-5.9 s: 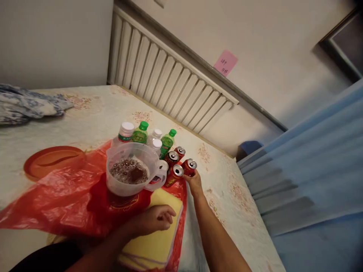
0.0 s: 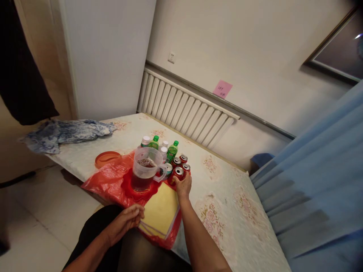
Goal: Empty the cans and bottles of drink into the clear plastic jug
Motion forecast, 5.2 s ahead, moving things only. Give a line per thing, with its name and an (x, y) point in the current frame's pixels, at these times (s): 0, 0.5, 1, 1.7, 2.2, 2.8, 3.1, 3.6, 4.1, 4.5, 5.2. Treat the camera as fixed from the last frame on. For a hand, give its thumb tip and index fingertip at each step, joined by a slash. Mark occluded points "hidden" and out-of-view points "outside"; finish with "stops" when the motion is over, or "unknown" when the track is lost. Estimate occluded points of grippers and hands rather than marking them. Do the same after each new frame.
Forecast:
red drink can with yellow lettering: (176, 176) (177, 175) (178, 175) (171, 205) (172, 214) (170, 216) (171, 216) (172, 219) (171, 216) (173, 221) (173, 217)
left hand: (141, 210)/(144, 211) (141, 210)/(144, 211) (141, 211)/(144, 212) (161, 222)/(158, 194) (169, 229)/(169, 202) (170, 223)/(170, 205) (172, 226)/(171, 206) (172, 222)/(173, 203) (172, 223)/(167, 203) (173, 227)/(173, 206) (173, 224)/(168, 203)

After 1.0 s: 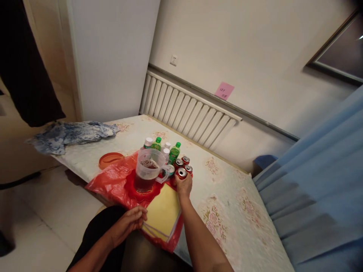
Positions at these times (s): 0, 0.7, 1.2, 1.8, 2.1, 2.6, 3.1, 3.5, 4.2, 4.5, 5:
red drink can with yellow lettering: (180, 176) (174, 206) (175, 215) (173, 217) (174, 217) (175, 220) (174, 217) (176, 222) (176, 219) (176, 223) (175, 218)
left hand: (144, 212)/(147, 213) (164, 223)/(161, 195) (172, 230)/(171, 204) (174, 224)/(173, 206) (176, 227)/(174, 207) (175, 223)/(176, 205) (176, 224)/(170, 204) (177, 228)/(176, 207) (176, 225)/(171, 204) (178, 227)/(177, 206) (175, 226)/(170, 205)
right hand: (177, 174)/(183, 172) (173, 208)/(182, 193) (175, 226)/(183, 203) (170, 234)/(179, 206) (167, 235)/(181, 206) (173, 237)/(179, 207) (165, 232)/(180, 205) (173, 237)/(177, 208) (168, 234)/(178, 206) (175, 240)/(178, 209) (166, 233)/(177, 208)

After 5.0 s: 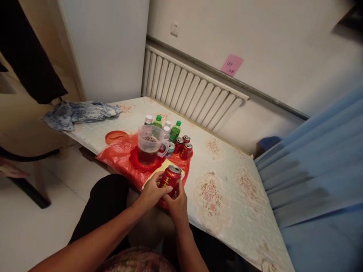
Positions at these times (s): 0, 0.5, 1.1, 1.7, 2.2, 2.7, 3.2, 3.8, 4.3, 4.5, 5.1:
red drink can with yellow lettering: (170, 181) (170, 182) (170, 182) (168, 184) (168, 185) (165, 183) (165, 184) (152, 179) (143, 176) (141, 176) (138, 174)
left hand: (170, 187)/(167, 173) (171, 188)/(169, 174) (170, 191)/(168, 173) (167, 195)/(167, 172) (167, 195)/(167, 172) (167, 195)/(162, 173) (163, 194)/(163, 172) (155, 188)/(151, 170) (146, 184)/(141, 168) (144, 184)/(139, 168) (141, 182)/(136, 167)
right hand: (163, 192)/(174, 175) (163, 194)/(172, 176) (162, 194)/(173, 175) (162, 195)/(174, 174) (162, 196)/(173, 174) (161, 196)/(172, 174) (160, 195)/(169, 174) (152, 191)/(159, 171) (168, 152)/(170, 149) (169, 145)/(168, 146) (165, 141)/(165, 149)

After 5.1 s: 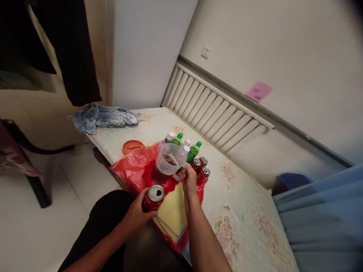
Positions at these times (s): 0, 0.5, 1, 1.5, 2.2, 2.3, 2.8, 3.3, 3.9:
red drink can with yellow lettering: (153, 199) (146, 196) (151, 199) (160, 202) (171, 172) stops
clear plastic jug: (168, 162) (169, 163) (187, 174) (203, 202) (202, 191) (201, 189) (198, 184) (196, 183) (194, 183)
left hand: (155, 210)/(152, 188) (149, 207)/(146, 187) (154, 211)/(150, 188) (161, 215)/(160, 190) (169, 181)/(173, 164) (169, 179)/(174, 163) stops
right hand: (187, 165)/(186, 173) (189, 163)/(188, 171) (212, 169)/(214, 180) (233, 192)/(237, 209) (227, 183)/(230, 199) (225, 181)/(229, 197) (219, 175)/(221, 189) (216, 173)/(219, 187) (212, 171)/(217, 185)

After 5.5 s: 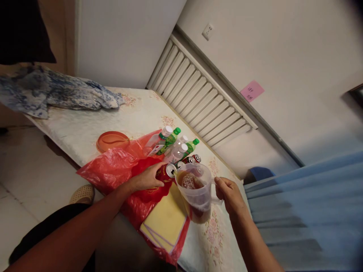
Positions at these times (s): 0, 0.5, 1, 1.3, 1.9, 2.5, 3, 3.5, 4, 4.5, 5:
red drink can with yellow lettering: (166, 173) (166, 173) (166, 173) (166, 174) (166, 174) (166, 174) (166, 174) (166, 175) (162, 167) (147, 152) (142, 151)
clear plastic jug: (195, 191) (195, 192) (196, 192) (197, 192) (196, 192) (196, 192) (196, 192) (194, 193) (195, 185) (175, 170) (167, 168)
left hand: (161, 183)/(169, 164) (161, 183)/(169, 164) (161, 184)/(170, 165) (161, 184)/(170, 165) (161, 184)/(170, 166) (161, 184)/(170, 166) (161, 185)/(170, 166) (160, 185)/(170, 166) (160, 178)/(164, 157) (152, 160)/(147, 143) (147, 159)/(141, 141)
right hand: (215, 176)/(221, 192) (215, 176)/(222, 192) (216, 177)/(223, 192) (216, 177)/(223, 192) (216, 177)/(223, 192) (215, 177)/(223, 192) (214, 177)/(222, 193) (213, 179)/(219, 194) (223, 180)/(226, 195) (205, 170)/(203, 181) (191, 172)/(189, 183)

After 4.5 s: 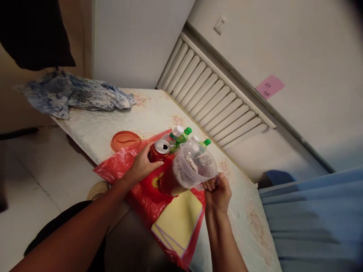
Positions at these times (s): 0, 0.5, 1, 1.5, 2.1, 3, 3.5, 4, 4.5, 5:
red drink can with yellow lettering: (158, 152) (153, 151) (143, 168) (181, 217) (208, 233) (226, 201) (221, 197) (219, 191) (218, 184) (216, 183)
clear plastic jug: (187, 171) (178, 168) stops
left hand: (163, 160)/(158, 142) (158, 159)/(152, 141) (151, 178)/(140, 157) (184, 234)/(180, 202) (204, 248)/(206, 214) (190, 207)/(191, 200) stops
right hand: (220, 172)/(217, 184) (204, 174)/(201, 185) (203, 175)/(197, 181) (187, 240)/(193, 209) (207, 245)/(211, 222) (226, 202)/(227, 195) (220, 200)/(226, 194) (214, 192)/(219, 190) (214, 188)/(219, 180) (211, 185)/(218, 181)

